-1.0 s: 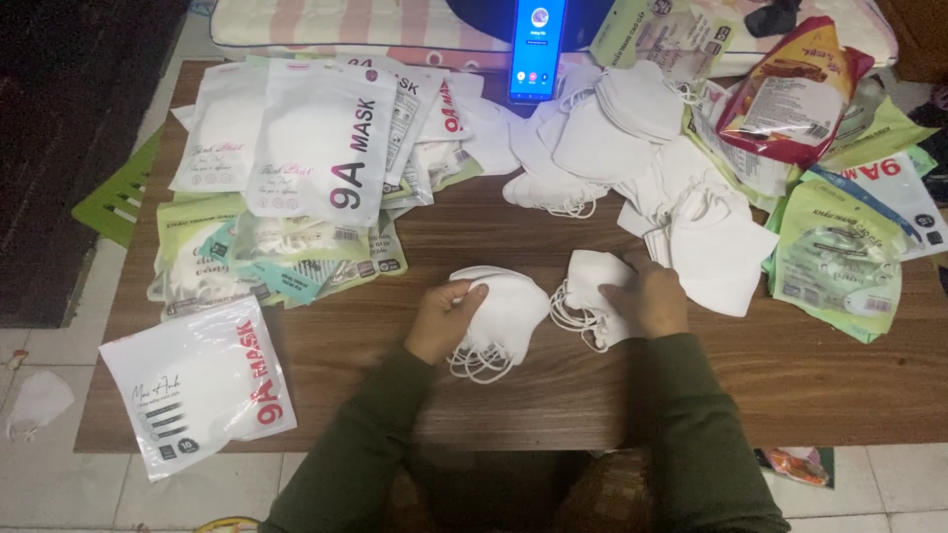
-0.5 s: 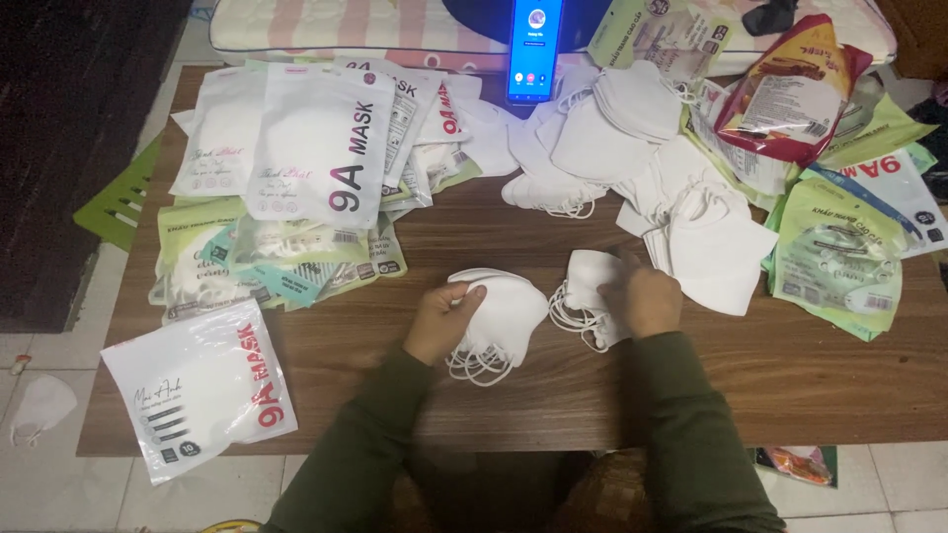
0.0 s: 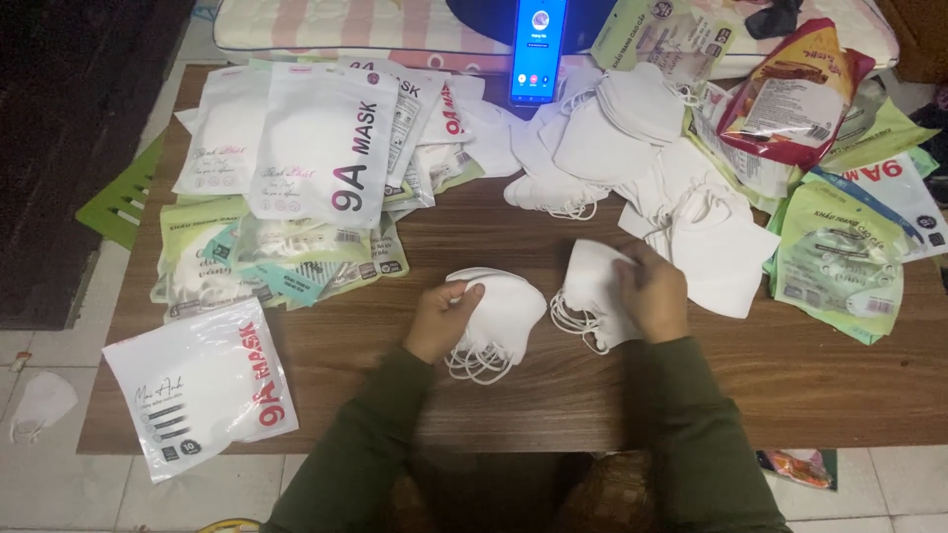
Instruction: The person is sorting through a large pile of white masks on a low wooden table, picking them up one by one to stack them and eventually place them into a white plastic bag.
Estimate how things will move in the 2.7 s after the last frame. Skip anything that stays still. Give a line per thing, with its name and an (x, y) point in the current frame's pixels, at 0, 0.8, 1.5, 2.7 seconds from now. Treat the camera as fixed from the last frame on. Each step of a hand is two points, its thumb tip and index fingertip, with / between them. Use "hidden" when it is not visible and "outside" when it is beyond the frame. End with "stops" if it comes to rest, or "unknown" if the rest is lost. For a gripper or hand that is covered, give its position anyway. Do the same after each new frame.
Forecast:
white folded mask: (598, 283) (529, 321) (526, 328) (511, 320)
white folded mask: hidden (622, 288) (622, 288) (597, 292)
left hand: (476, 288)/(482, 289) (483, 284)/(495, 298) (491, 296)/(498, 302) (481, 301)/(487, 296)
right hand: (616, 266)/(622, 257) (540, 298)/(538, 297) (538, 299)/(536, 290) (606, 289)/(616, 275)

